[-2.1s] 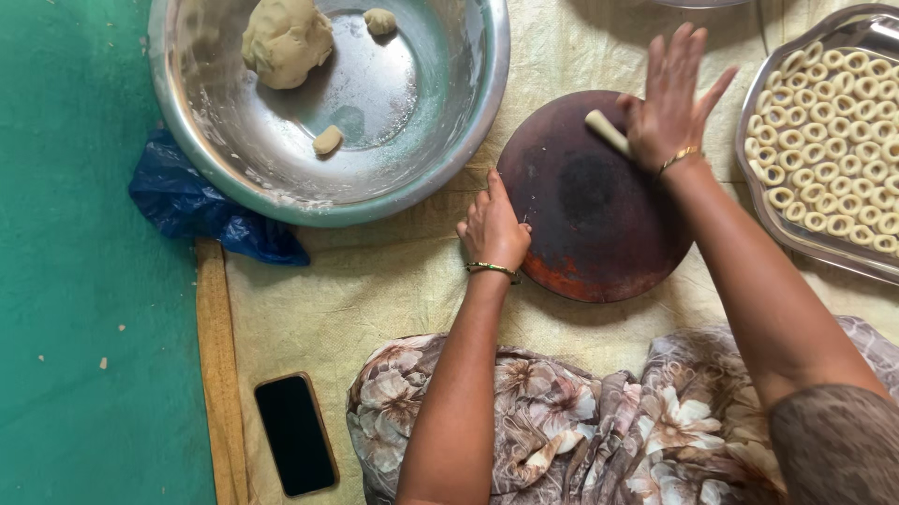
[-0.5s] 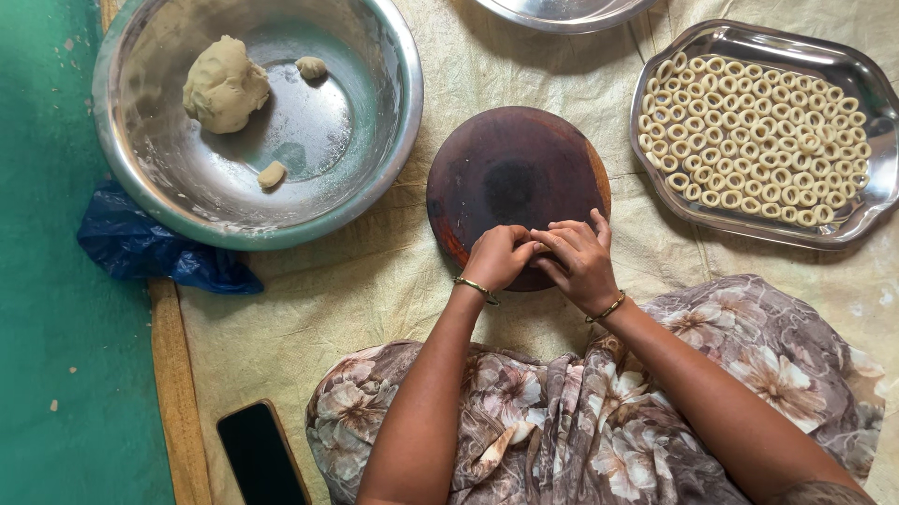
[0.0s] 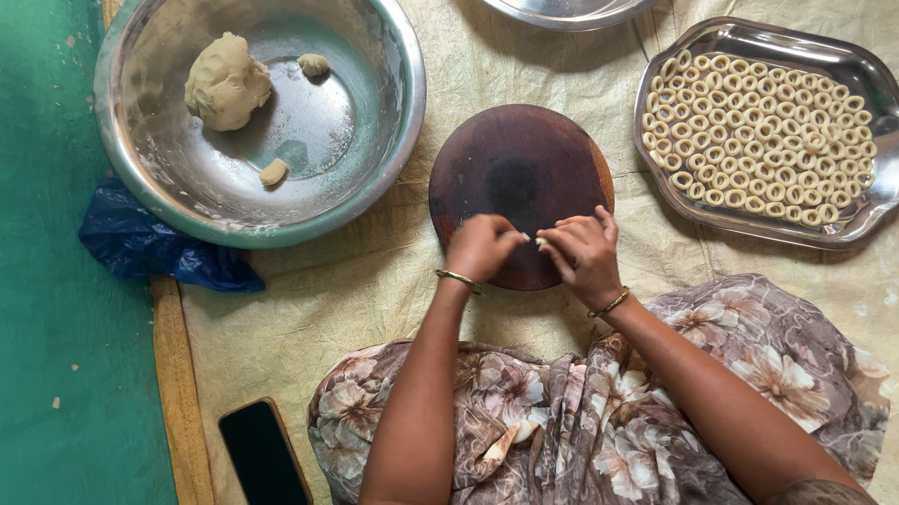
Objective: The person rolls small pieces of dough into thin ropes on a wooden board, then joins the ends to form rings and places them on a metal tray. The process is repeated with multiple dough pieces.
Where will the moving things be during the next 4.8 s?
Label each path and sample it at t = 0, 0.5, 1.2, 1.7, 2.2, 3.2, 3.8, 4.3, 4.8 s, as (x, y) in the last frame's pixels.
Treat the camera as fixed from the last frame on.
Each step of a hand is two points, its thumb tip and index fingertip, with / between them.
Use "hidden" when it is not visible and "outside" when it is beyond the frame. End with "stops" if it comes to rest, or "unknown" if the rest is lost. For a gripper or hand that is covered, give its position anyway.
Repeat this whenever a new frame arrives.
long thin dough rope: (542, 243) (544, 242) (538, 211) (555, 215) (559, 244) (539, 249) (529, 161) (538, 226) (524, 176)
short dough stick: (523, 237) (387, 148) (268, 153) stops
left hand: (523, 237)/(513, 236) (381, 164)/(354, 149) (458, 178)/(454, 165) (459, 185)/(452, 173) (469, 188)/(460, 175) stops
right hand: (542, 246)/(540, 235) (541, 247)/(543, 230) (547, 202)/(545, 177) (484, 182)/(511, 129) (480, 266)/(490, 209) (499, 279)/(511, 220) (501, 108)/(516, 55) (507, 291)/(521, 228) (513, 167)/(535, 117)

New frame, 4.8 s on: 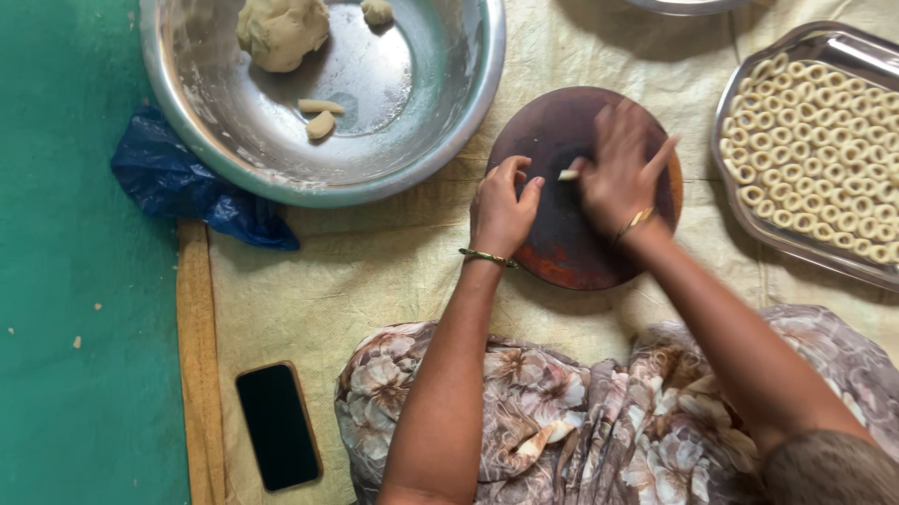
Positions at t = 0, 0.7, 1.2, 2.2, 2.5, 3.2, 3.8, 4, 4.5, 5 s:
long thin dough rope: (587, 174) (604, 242) (592, 189) (599, 240) (593, 184) (598, 225) (602, 172) (595, 202) (592, 196) (591, 211)
right hand: (578, 162)/(612, 113) (583, 313)/(609, 251) (581, 199)/(619, 145) (577, 307)/(599, 247) (584, 188)/(618, 136) (545, 302)/(570, 237) (546, 182)/(573, 126) (537, 255)/(561, 193) (527, 236)/(552, 176) (517, 278)/(540, 213)

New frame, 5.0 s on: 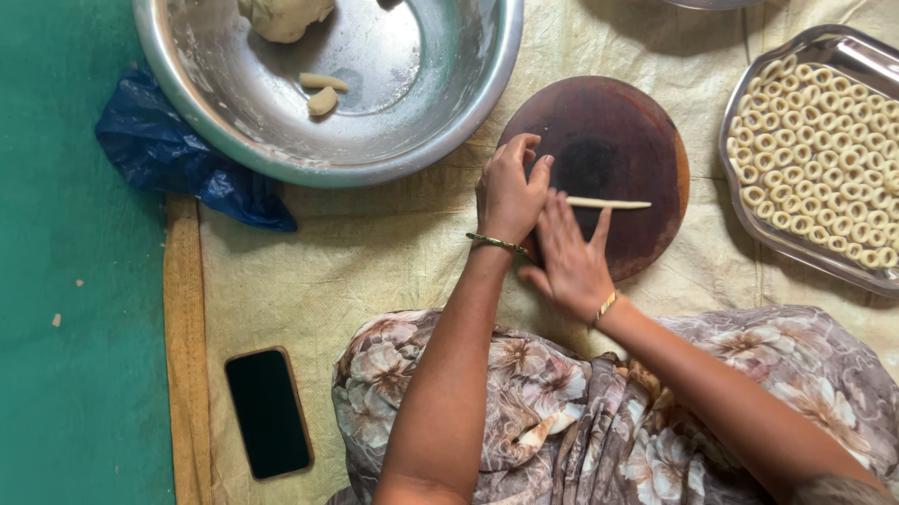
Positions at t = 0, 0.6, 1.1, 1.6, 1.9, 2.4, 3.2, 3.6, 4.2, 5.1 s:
long thin dough rope: (598, 203) (603, 168) (596, 207) (607, 217) (622, 165) (598, 233) (599, 194) (588, 226) (575, 169) (580, 181)
left hand: (548, 159)/(535, 142) (550, 158)/(536, 141) (547, 161)/(534, 144) (527, 135)/(523, 119) (521, 122)/(520, 110) (520, 130)/(519, 119) (525, 132)/(522, 119) (526, 138)/(524, 128) (531, 137)/(526, 125) (535, 143)/(532, 131)
right hand: (519, 267)/(546, 203) (555, 124)/(582, 71) (546, 223)/(575, 159) (515, 229)/(533, 171) (521, 105)/(552, 43) (504, 273)/(525, 205) (503, 176)/(520, 119) (536, 238)/(555, 177) (538, 113)/(559, 60) (564, 124)/(597, 70)

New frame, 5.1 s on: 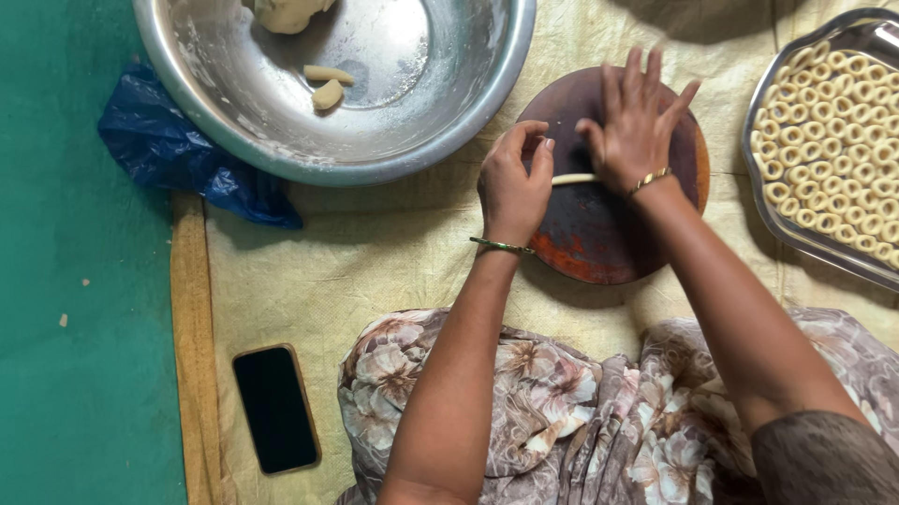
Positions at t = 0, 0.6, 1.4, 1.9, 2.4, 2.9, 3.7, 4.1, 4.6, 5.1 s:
long thin dough rope: (593, 178) (589, 230) (591, 170) (619, 197) (618, 185) (611, 197) (603, 189) (598, 210) (605, 183) (600, 205)
left hand: (547, 142)/(543, 129) (542, 146)/(538, 133) (535, 140)/(528, 129) (531, 137)/(526, 126) (531, 136)/(526, 125) (530, 138)/(526, 128) (535, 140)/(529, 132) stops
right hand: (577, 119)/(612, 61) (577, 233)/(595, 173) (580, 113)/(616, 51) (525, 201)/(539, 141) (528, 168)/(543, 110) (520, 197)/(537, 138) (528, 226)/(555, 165) (527, 281)/(545, 216) (535, 217)/(561, 155) (543, 288)/(561, 222)

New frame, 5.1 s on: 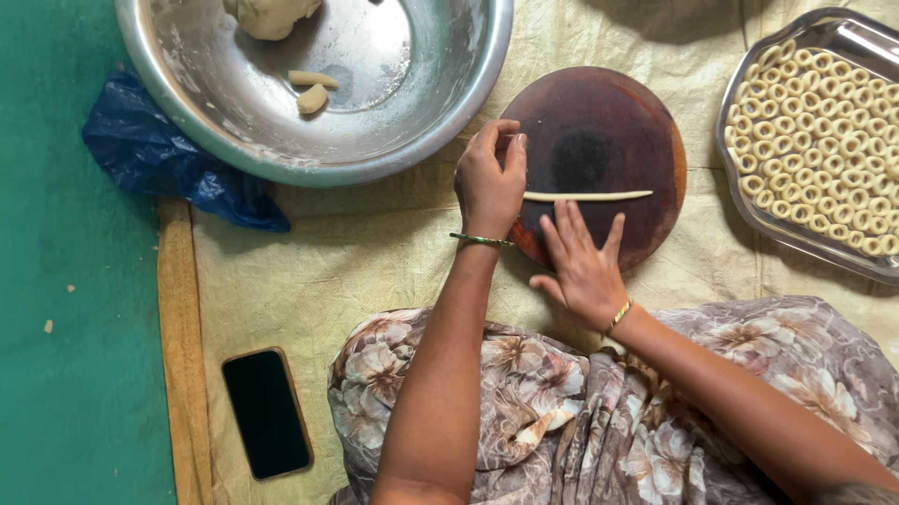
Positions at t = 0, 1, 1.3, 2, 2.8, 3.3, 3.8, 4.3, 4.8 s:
long thin dough rope: (584, 196) (584, 197) (582, 207) (583, 197) (582, 203) (588, 186) (588, 202) (598, 205) (614, 199)
left hand: (520, 136)/(514, 128) (522, 141)/(518, 132) (522, 142)/(519, 132) (519, 139)/(514, 130) (518, 136)/(513, 126) (522, 140)/(515, 130) (576, 188)/(567, 162) (594, 201)/(595, 196) (609, 203)/(605, 200)
right hand: (532, 279)/(547, 214) (591, 263)/(618, 203) (575, 278)/(602, 217) (526, 280)/(542, 213) (512, 288)/(529, 221) (501, 227)/(522, 163) (655, 223)/(678, 188) (638, 215)/(646, 210) (666, 208)/(660, 200)

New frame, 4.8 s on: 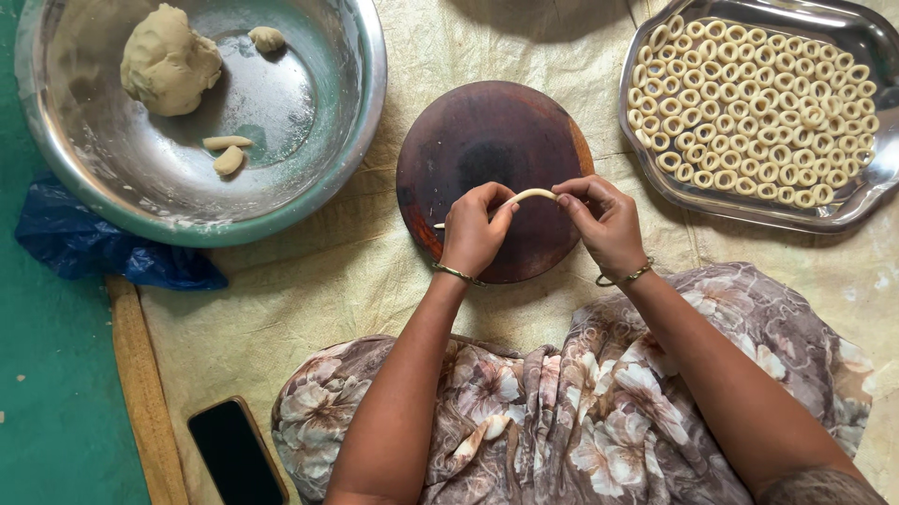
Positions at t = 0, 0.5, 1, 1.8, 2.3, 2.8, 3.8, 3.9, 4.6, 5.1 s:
long thin dough rope: (515, 199) hidden hidden (511, 233) (512, 244) (509, 253) (511, 197) (488, 190) (458, 187) (458, 187)
small dough ring: hidden (543, 193) (549, 196) (539, 214) (544, 218) (541, 233) (544, 216) (545, 215) (539, 204) (542, 203)
left hand: (514, 204)/(511, 202) (525, 199)/(531, 199) (540, 202)/(545, 196) (527, 203)/(532, 211) (532, 214)/(535, 219) (534, 228)/(530, 233) (509, 197)/(512, 192) (504, 200)/(497, 182) (540, 218)/(535, 210) (533, 205)/(535, 204)
right hand: (561, 198)/(555, 193) (554, 212)/(553, 203) (548, 209)/(556, 203) (567, 197)/(567, 185) (540, 227)/(535, 209) (540, 236)/(536, 226) (552, 220)/(546, 207) (555, 212)/(548, 200) (543, 215)/(541, 195) (546, 211)/(547, 196)

